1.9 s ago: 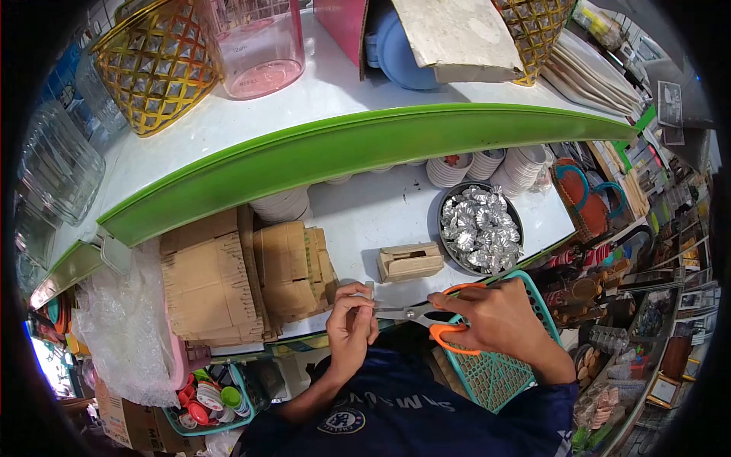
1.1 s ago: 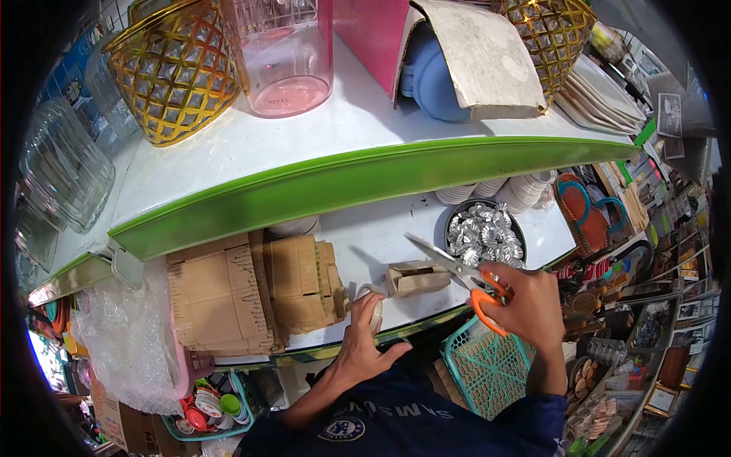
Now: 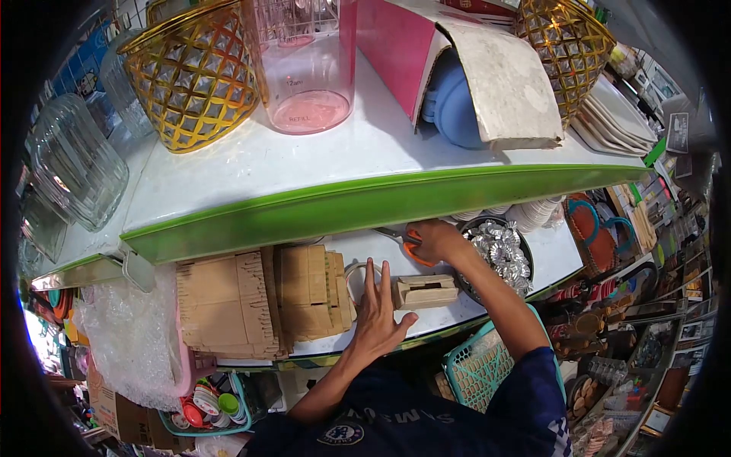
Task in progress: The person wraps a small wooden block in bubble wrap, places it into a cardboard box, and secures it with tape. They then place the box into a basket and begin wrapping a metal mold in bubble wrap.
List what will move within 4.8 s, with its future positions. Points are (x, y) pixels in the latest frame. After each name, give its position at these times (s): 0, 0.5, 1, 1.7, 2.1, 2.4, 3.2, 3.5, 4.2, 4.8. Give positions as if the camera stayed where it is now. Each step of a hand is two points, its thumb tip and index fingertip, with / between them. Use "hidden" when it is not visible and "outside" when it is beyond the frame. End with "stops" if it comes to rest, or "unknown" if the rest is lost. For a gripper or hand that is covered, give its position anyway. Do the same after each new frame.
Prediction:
small cardboard box: (426, 291) (426, 291) (426, 291) (426, 291) (427, 298) (419, 311) stops
left hand: (418, 314)/(380, 262) (417, 342)/(366, 276) (400, 363)/(331, 296) (408, 313)/(399, 278) (411, 309)/(407, 281) (402, 325)/(400, 309) (404, 331)/(402, 312) (407, 326)/(401, 309) (411, 327)/(404, 313) (412, 327)/(410, 314)
right hand: (412, 250)/(411, 236) (410, 248)/(406, 232) (402, 334)/(397, 330) (431, 298)/(431, 290) (447, 298)/(457, 266) (438, 311)/(444, 286) (437, 312)/(443, 291) (439, 308)/(446, 288) (422, 306)/(423, 299) (414, 310)/(415, 302)

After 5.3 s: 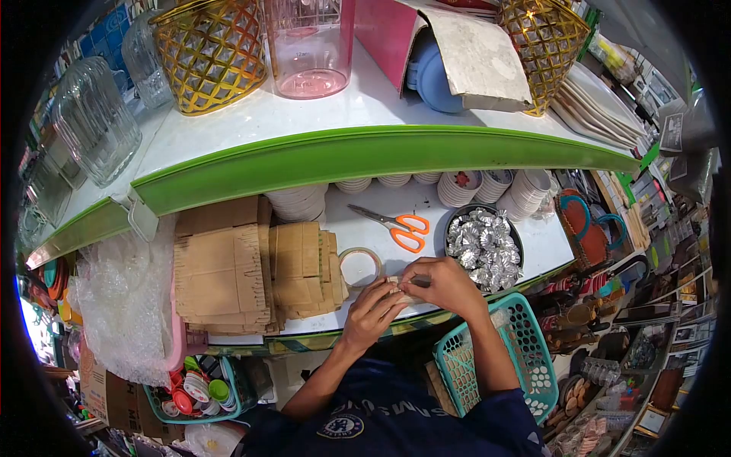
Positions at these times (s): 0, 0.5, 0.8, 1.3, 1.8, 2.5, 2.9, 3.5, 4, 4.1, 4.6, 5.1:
left hand: (402, 306)/(400, 293) (403, 307)/(401, 293) (402, 306)/(400, 292) (402, 306)/(400, 292) (402, 305)/(397, 291) (397, 302)/(387, 285) (396, 301)/(384, 281) (399, 308)/(393, 291) (385, 294)/(384, 284) (384, 292)/(385, 283) (368, 285)/(382, 286) (368, 315)/(382, 306)
right hand: (406, 288)/(406, 281) (404, 286)/(405, 271) (402, 285)/(405, 269) (398, 281)/(401, 267) (401, 287)/(403, 270) (410, 307)/(401, 289) (408, 310)/(394, 288) (409, 315)/(395, 296) (436, 288)/(428, 264) (443, 289)/(438, 265) (439, 304)/(432, 275) (425, 308)/(428, 275)

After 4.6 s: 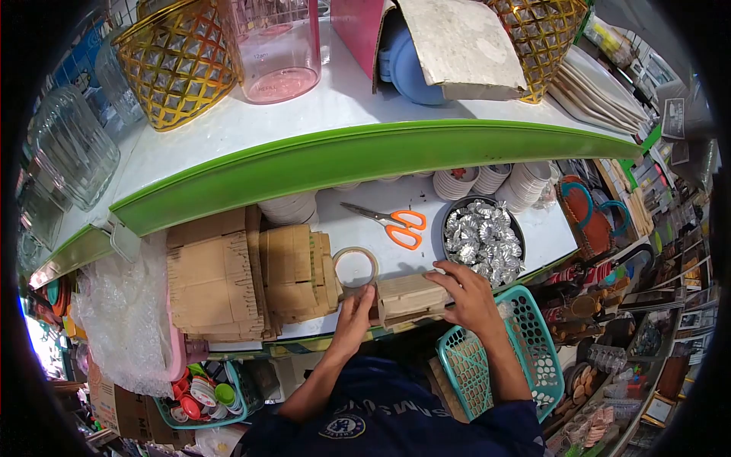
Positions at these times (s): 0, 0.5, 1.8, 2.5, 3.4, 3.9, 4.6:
left hand: (364, 286)/(378, 286) (365, 317)/(380, 307) (404, 308)/(401, 275) (402, 306)/(398, 272) (405, 308)/(391, 267) (404, 309)/(389, 267) (405, 306)/(390, 276)
right hand: (438, 304)/(428, 274) (424, 307)/(426, 273) (437, 300)/(432, 279) (424, 286)/(431, 266) (415, 303)/(430, 266) (411, 308)/(423, 272) (417, 302)/(433, 272)

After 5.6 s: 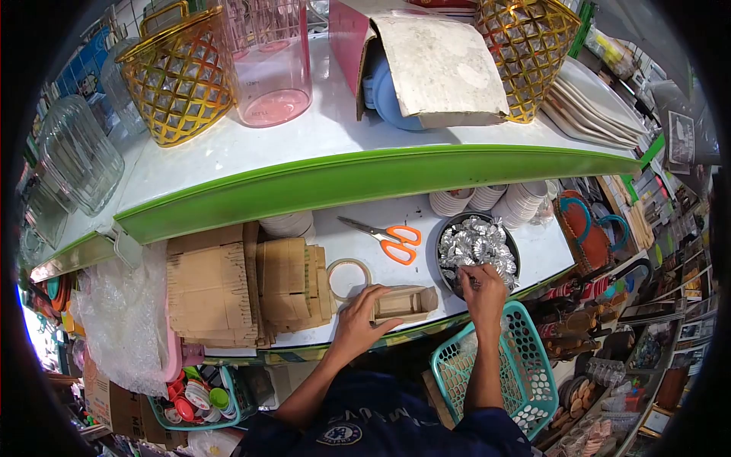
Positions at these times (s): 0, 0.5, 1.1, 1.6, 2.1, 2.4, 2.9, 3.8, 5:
fluted metal mold: hidden (470, 278) (409, 303) (415, 303) (414, 305) (405, 302) (403, 304) (403, 304) hidden
fluted metal mold: hidden hidden hidden hidden hidden hidden hidden (476, 288) (400, 306)
right hand: (462, 274)/(465, 269) (468, 271)/(467, 268) (416, 304)/(413, 296) (421, 301)/(422, 294) (421, 302)/(419, 295) (423, 302)/(419, 293) (464, 290)/(468, 279) (474, 290)/(477, 283) (411, 307)/(412, 300)

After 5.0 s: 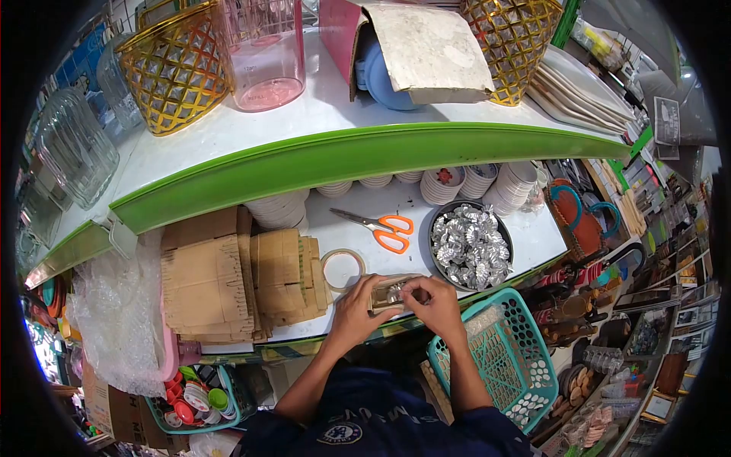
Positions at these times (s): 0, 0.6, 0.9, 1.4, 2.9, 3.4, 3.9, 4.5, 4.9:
fluted metal mold: hidden hidden hidden hidden (424, 270) (394, 292) stops
right hand: (406, 294)/(407, 287) (398, 295)/(397, 286) (398, 294)/(397, 285) (426, 280)/(426, 272) (431, 263)/(435, 254) (405, 290)/(405, 284) (408, 295)/(407, 287) (434, 278)/(433, 272) (463, 243)/(466, 235)

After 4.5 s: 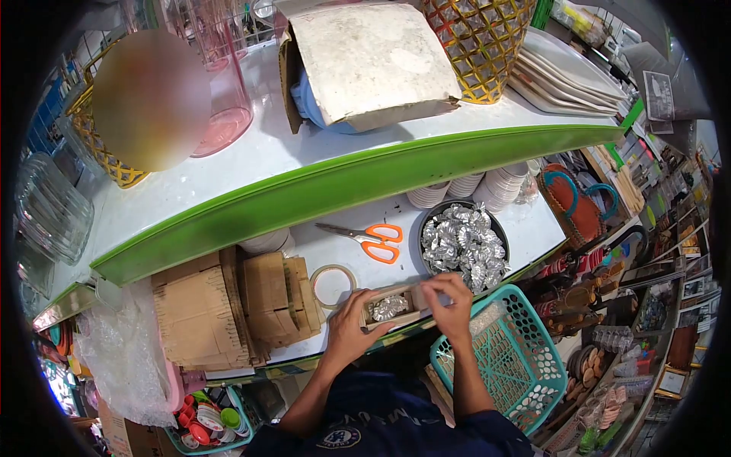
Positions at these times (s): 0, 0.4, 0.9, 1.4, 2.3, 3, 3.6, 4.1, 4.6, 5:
fluted metal mold: hidden hidden (454, 238) (450, 243) (386, 307) (393, 302) stops
right hand: (426, 287)/(425, 281) (455, 247)/(457, 239) (451, 242)/(454, 237) (447, 246)/(449, 243) (402, 310)/(401, 299) (409, 306)/(410, 299) (412, 304)/(411, 298) (446, 293)/(449, 286) (471, 282)/(478, 277) (470, 279)/(472, 273)

